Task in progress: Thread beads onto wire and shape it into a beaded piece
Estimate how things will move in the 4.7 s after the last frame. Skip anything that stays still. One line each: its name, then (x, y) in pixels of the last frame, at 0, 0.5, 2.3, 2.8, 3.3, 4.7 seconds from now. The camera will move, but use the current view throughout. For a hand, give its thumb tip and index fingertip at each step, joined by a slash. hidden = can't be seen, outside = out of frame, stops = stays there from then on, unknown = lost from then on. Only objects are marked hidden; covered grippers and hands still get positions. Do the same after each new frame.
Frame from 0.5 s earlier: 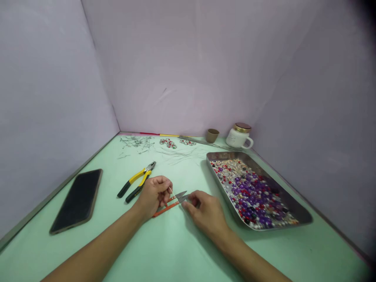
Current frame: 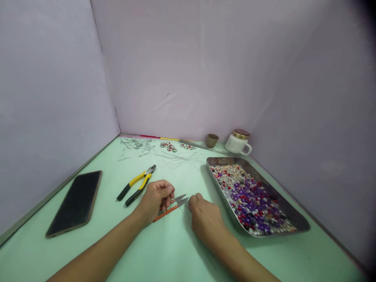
thin silver wire: (179, 201) (171, 183) (174, 197) (173, 197) (174, 192) (179, 199)
left hand: (174, 187)/(172, 194) (174, 190)/(172, 195) (172, 184)/(172, 194) (175, 186)/(174, 196) (182, 197)/(177, 204) (168, 187)/(169, 185)
right hand: (195, 208)/(192, 207) (176, 169)/(172, 171) unknown

